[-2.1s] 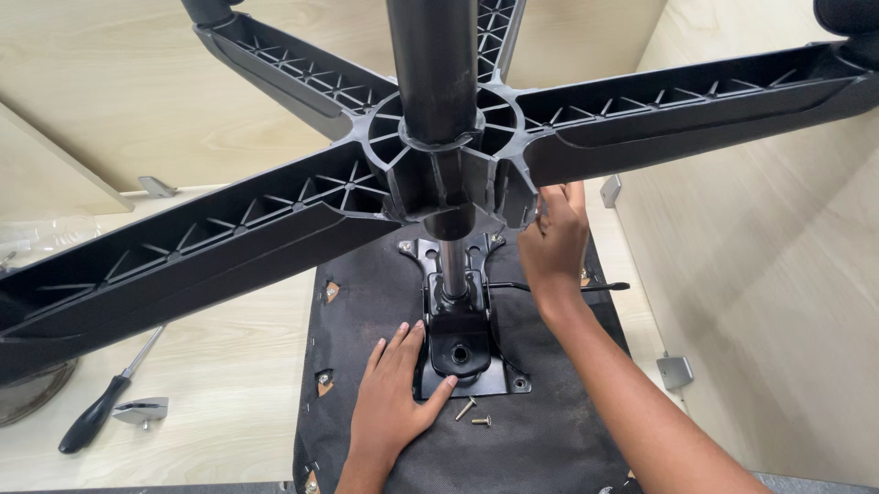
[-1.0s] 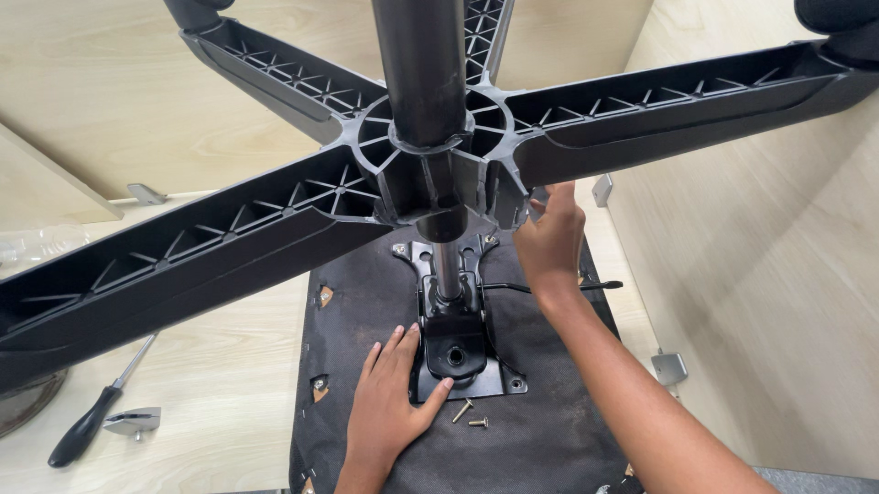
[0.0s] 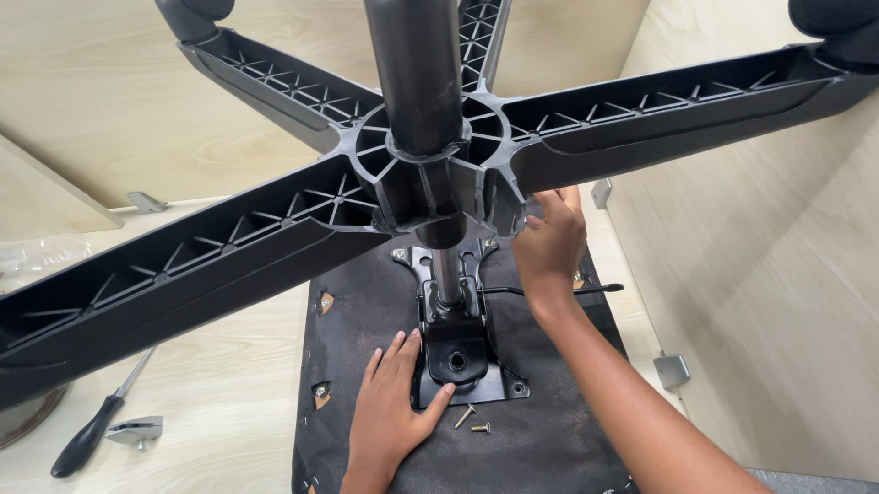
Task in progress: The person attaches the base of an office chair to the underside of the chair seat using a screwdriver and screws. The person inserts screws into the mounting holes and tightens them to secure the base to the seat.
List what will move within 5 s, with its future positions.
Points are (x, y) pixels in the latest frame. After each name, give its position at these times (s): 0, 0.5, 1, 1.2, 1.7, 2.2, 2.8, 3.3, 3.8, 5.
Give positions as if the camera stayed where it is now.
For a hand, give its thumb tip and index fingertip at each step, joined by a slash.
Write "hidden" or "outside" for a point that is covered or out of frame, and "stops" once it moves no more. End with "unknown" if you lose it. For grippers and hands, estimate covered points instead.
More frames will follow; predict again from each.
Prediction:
right hand: (532, 210)/(526, 186) (516, 190)/(515, 184) (509, 194)/(518, 193) (511, 194)/(519, 193) (518, 193)/(527, 189) (524, 195)/(531, 190) (519, 194)/(532, 189) (515, 193)/(532, 194) (515, 201)/(529, 200) (521, 201)/(528, 191)

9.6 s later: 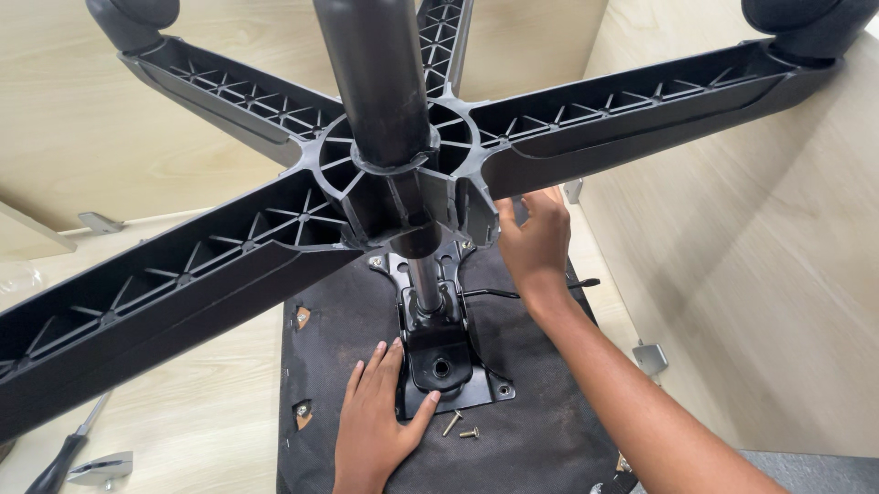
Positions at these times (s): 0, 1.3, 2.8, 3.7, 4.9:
black-handled screwdriver: hidden hidden (502, 205) (516, 217) (513, 211)
right hand: (502, 196)/(505, 202) (481, 194)/(502, 202) (498, 213)/(499, 195) (502, 214)/(515, 199) (514, 212)/(518, 196)

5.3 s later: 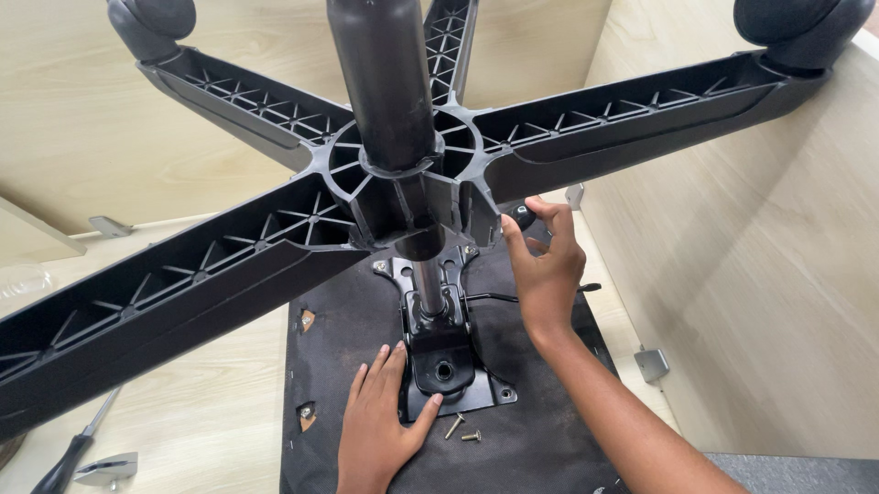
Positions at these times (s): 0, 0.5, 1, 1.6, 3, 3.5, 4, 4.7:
black-handled screwdriver: (519, 218) (512, 214) (520, 213) (515, 218) (518, 226) (522, 220) (528, 248) (549, 240)
right hand: (505, 219)/(525, 207) (507, 217)/(514, 203) (509, 212)/(527, 203) (501, 221)/(516, 206) (505, 224)/(521, 209) (505, 221)/(532, 203) (501, 245)/(503, 240) (546, 213)/(537, 231)

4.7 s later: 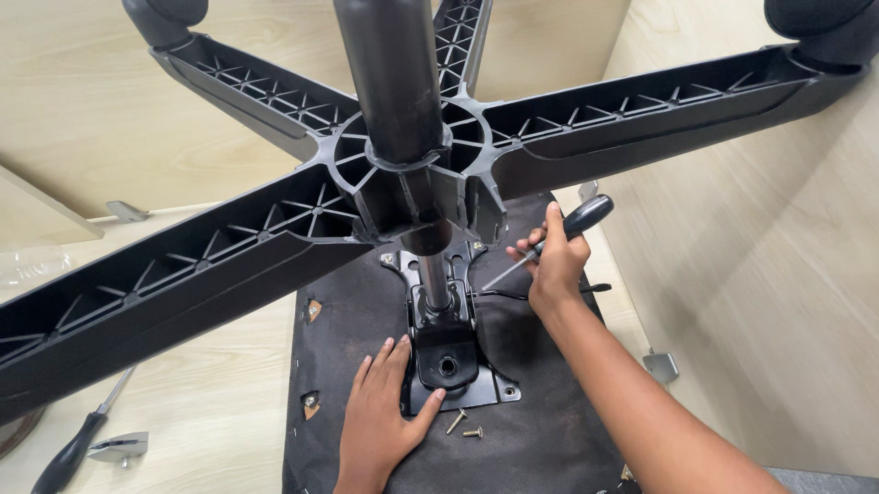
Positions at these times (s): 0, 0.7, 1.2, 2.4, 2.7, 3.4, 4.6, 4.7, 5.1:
black-handled screwdriver: (556, 236) (495, 254) (504, 255) (502, 253) (497, 250) (495, 248) (490, 305) (486, 324) (449, 366)
silver screw: (478, 247) hidden hidden hidden hidden hidden (469, 334) (465, 350) hidden
left hand: (439, 392)/(404, 341) (438, 392)/(403, 340) (436, 391)/(402, 338) (437, 390)/(402, 340) (437, 392)/(403, 341) (437, 392)/(405, 340) (432, 395)/(410, 358) (435, 398)/(415, 362) (434, 407)/(423, 391)
right hand: (554, 208)/(544, 227) (474, 254)/(500, 257) (476, 245)/(494, 239) (475, 243)/(489, 237) (474, 248)/(487, 243) (470, 249)/(479, 247) (478, 328)/(484, 336) (472, 345)/(477, 348) (427, 382)/(429, 383)

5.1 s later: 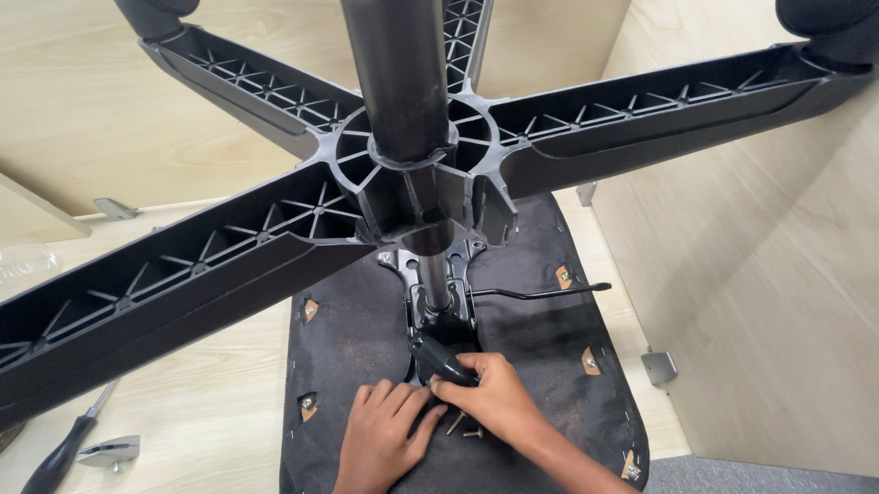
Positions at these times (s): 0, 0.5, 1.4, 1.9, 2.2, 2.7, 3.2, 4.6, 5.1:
black-handled screwdriver: (455, 368) (462, 395) (428, 383) (380, 387) (309, 391) (286, 322) (323, 276) (347, 258) (355, 259)
left hand: (440, 409)/(428, 393) (428, 411)/(420, 398) (416, 394)/(406, 388) (390, 381)/(390, 371) (294, 388)/(311, 382) (296, 309)/(290, 306) (331, 272)/(303, 267) (363, 248)/(361, 256) (374, 254)/(361, 264)
right hand: (432, 384)/(434, 384) (449, 406)/(454, 385) (443, 403)/(416, 357) (426, 399)/(409, 364) (430, 465)/(411, 406) (431, 435)/(412, 408) (429, 434)/(413, 409) (485, 307)/(490, 313) (408, 256)/(405, 234)

